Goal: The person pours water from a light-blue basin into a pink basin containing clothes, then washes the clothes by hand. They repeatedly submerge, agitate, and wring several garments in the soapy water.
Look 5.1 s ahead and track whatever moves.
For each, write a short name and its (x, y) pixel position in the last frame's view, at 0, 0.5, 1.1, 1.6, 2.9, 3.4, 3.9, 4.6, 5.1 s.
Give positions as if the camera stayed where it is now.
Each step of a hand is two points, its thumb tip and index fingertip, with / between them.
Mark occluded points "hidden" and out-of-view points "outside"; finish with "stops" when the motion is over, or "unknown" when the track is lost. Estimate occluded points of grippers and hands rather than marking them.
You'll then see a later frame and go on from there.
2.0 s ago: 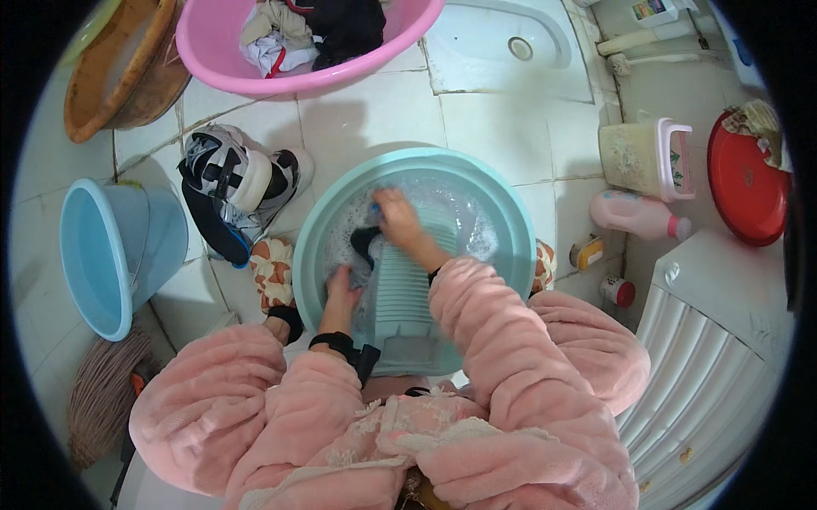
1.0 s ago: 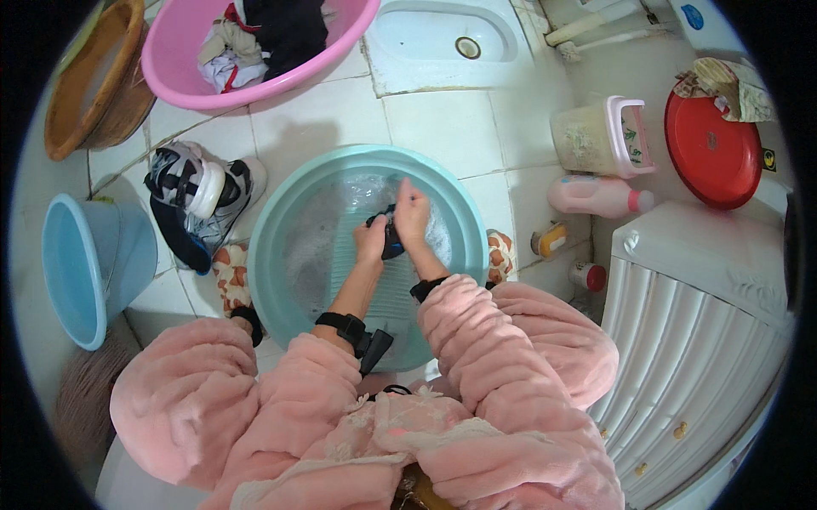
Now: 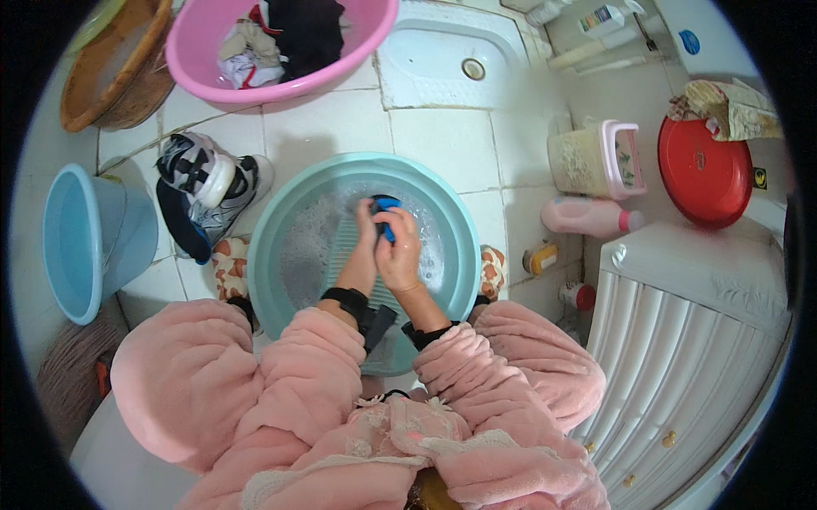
blue and black insole: (386, 214) (419, 218) (402, 222) (405, 211) (400, 246) (348, 207) (180, 209) (166, 192) (166, 192)
teal washboard basin: (364, 264) (364, 264) (364, 264) (364, 264) (364, 264) (364, 264) (365, 253) (380, 232) (447, 142)
left hand: (378, 211)/(388, 208) (415, 212)/(421, 224) (376, 216)/(372, 202) (390, 192)/(407, 198) (415, 204)/(418, 206) (323, 184)/(326, 176) (144, 195)/(165, 202) (273, 223)/(260, 213) (360, 149)/(340, 137)
right hand: (388, 232)/(380, 213) (436, 207)/(430, 214) (421, 246)/(424, 237) (403, 205)/(398, 214) (369, 256)/(374, 255) (388, 228)/(422, 190) (452, 275)/(482, 263) (486, 250)/(502, 243) (511, 198)/(512, 195)

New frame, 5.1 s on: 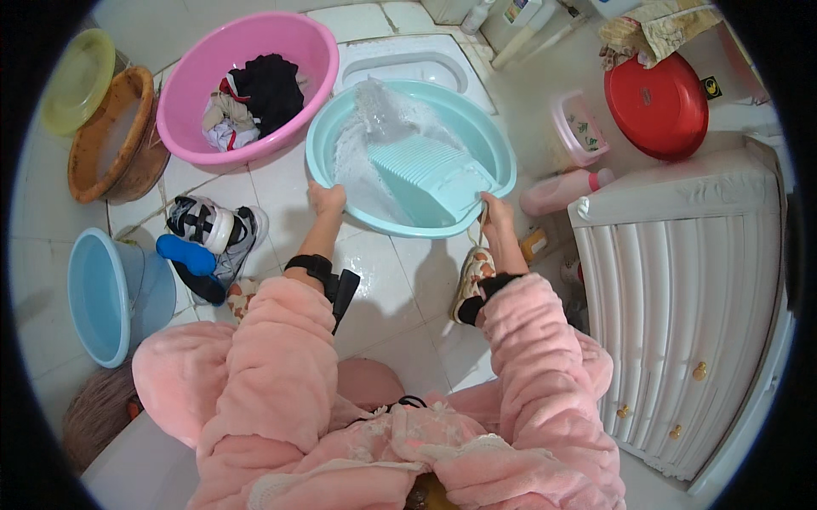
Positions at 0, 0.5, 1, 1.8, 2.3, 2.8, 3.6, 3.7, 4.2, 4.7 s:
teal washboard basin: (411, 161) (434, 97) (440, 67) (412, 35) (440, 109) (424, 113) (420, 143) (415, 153) (387, 187) (384, 190)
left hand: (337, 185)/(318, 179) (279, 161)/(279, 152) (248, 156)/(256, 160) (271, 147)/(281, 149) (253, 161)/(261, 161) (254, 163)/(264, 164) unknown
right hand: (481, 193)/(482, 191) (508, 51)/(511, 56) (488, 14)/(511, 12) (478, 4)/outside (525, 122)/(537, 122) (487, 157)/(491, 161) (497, 172)/(496, 174) (492, 176)/(491, 179) (472, 205)/(471, 206) (443, 64)/(438, 56)

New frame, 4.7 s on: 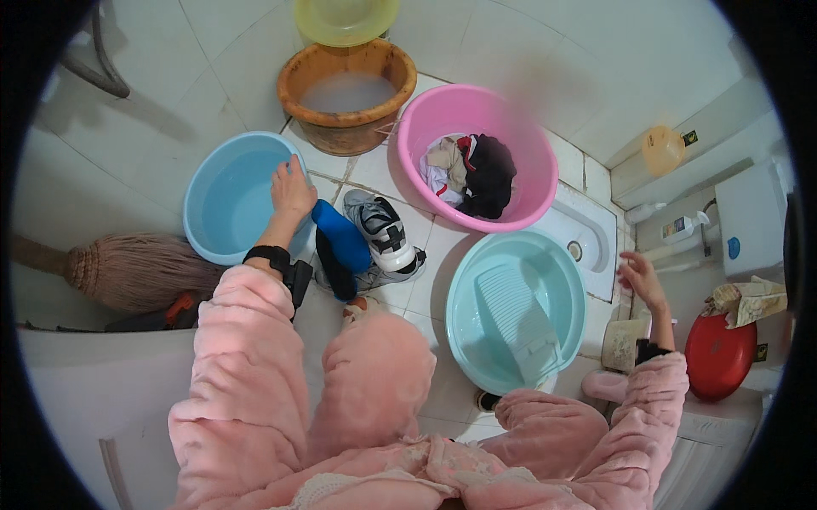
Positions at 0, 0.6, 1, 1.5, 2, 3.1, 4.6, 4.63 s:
translucent yellow-green basin: (346, 15) (346, 15) (346, 15) (337, 11) (336, 17) (353, 78) (552, 322) (554, 327)
left hand: (310, 189)/(293, 158) (317, 180)/(306, 142) (340, 62)/(322, 62) (327, 46)/(319, 57) (302, 37)/(300, 38) (296, 100)/(294, 97) (522, 275)/(541, 251) (526, 281)/(546, 258)
right hand: (621, 267)/(620, 256) (521, 207)/(515, 195) (468, 217)/(477, 191) (466, 247)/(462, 230) (467, 242)/(464, 232) (561, 286)/(560, 276) (475, 315)/(475, 304) (470, 315)/(470, 306)

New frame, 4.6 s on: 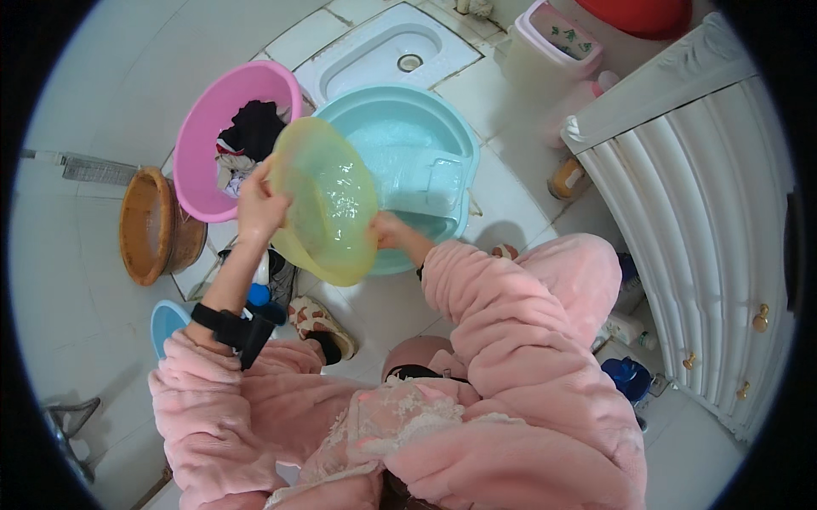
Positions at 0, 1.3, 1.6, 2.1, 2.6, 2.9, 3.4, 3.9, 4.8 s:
teal washboard basin: (398, 176) (396, 166) (426, 183) (411, 144) (422, 97) (410, 92) (395, 86) (395, 22) (396, 93)
translucent yellow-green basin: (323, 200) (151, 191) (160, 187) (156, 192) (145, 213) (152, 218) (174, 194) (155, 225) (140, 228)
left hand: (285, 195)/(283, 156) (115, 252)/(106, 245) (117, 257)/(113, 246) (111, 258)/(107, 251) (112, 259)/(103, 251) (122, 269)/(112, 259) (129, 254)/(123, 242) (132, 268)/(122, 261) (135, 252)/(126, 251)
right hand: (362, 224)/(356, 218) (477, 157)/(476, 162) (503, 194)/(500, 199) (474, 168)/(472, 165) (471, 63)/(480, 60) (476, 109)/(483, 104) (461, 85)/(459, 85) outside (452, 41)/(455, 45)

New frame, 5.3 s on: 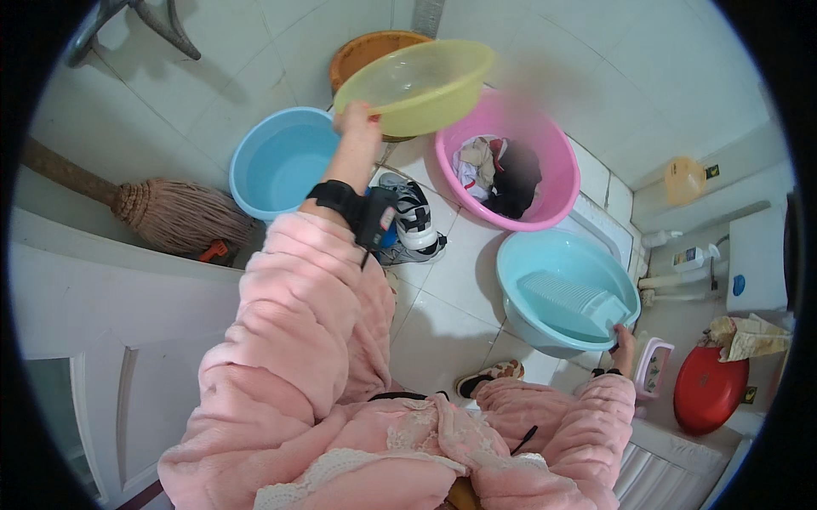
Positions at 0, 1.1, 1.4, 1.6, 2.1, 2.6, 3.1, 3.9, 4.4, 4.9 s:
teal washboard basin: (567, 291) (584, 303) (616, 302) (646, 281) (679, 94) outside outside outside outside hidden
translucent yellow-green basin: (415, 88) (305, 83) (306, 95) (313, 112) (356, 104) (307, 61) (281, 103) (377, 45) (584, 170) (605, 297)
left hand: (360, 105)/(350, 99) (275, 101)/(267, 101) (273, 116)/(270, 117) (282, 126)/(279, 128) (287, 118)/(285, 118) (251, 90)/(247, 86) (212, 164)/(215, 160) (341, 43)/(314, 58) (456, 141)/(442, 145) (299, 250)/(299, 251)
right hand: (617, 322)/(614, 323) (678, 316)/(671, 323) (692, 288)/(686, 288) (728, 266)/(725, 265) (730, 61)/(727, 62) unknown

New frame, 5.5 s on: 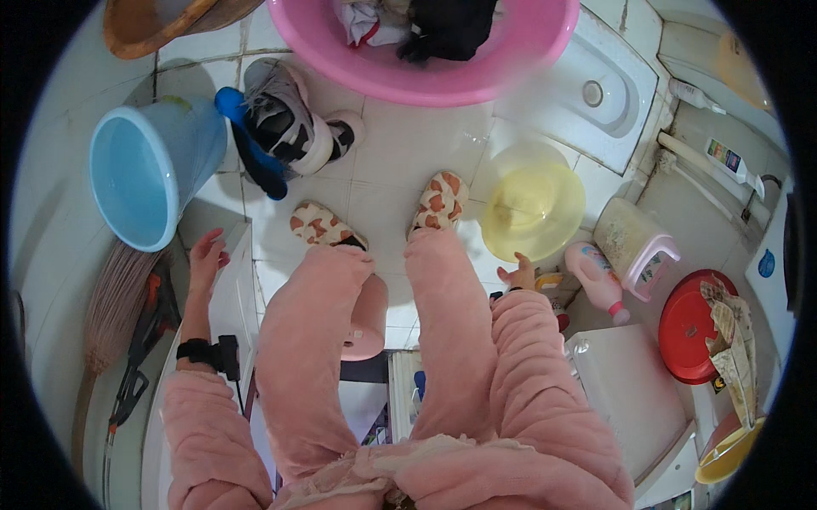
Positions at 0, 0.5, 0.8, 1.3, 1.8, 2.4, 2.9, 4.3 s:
light-blue bucket: (147, 173) (147, 173) (162, 168) (172, 172) (193, 209) (242, 126) (278, 76) (306, 7)
left hand: (220, 242)/(221, 231) (159, 242)/(159, 239) (143, 225)/(147, 226) (152, 228)/(150, 227) (138, 283)/(136, 270) (139, 254)/(128, 222) (171, 145)/(166, 136) outside
right hand: (514, 251)/(512, 251) (364, 45)/(366, 39) (159, 110)/(177, 90) (189, 125)/(193, 112) (266, 166)/(272, 142) (367, 62)/(380, 34) (389, 51)/(405, 26) outside

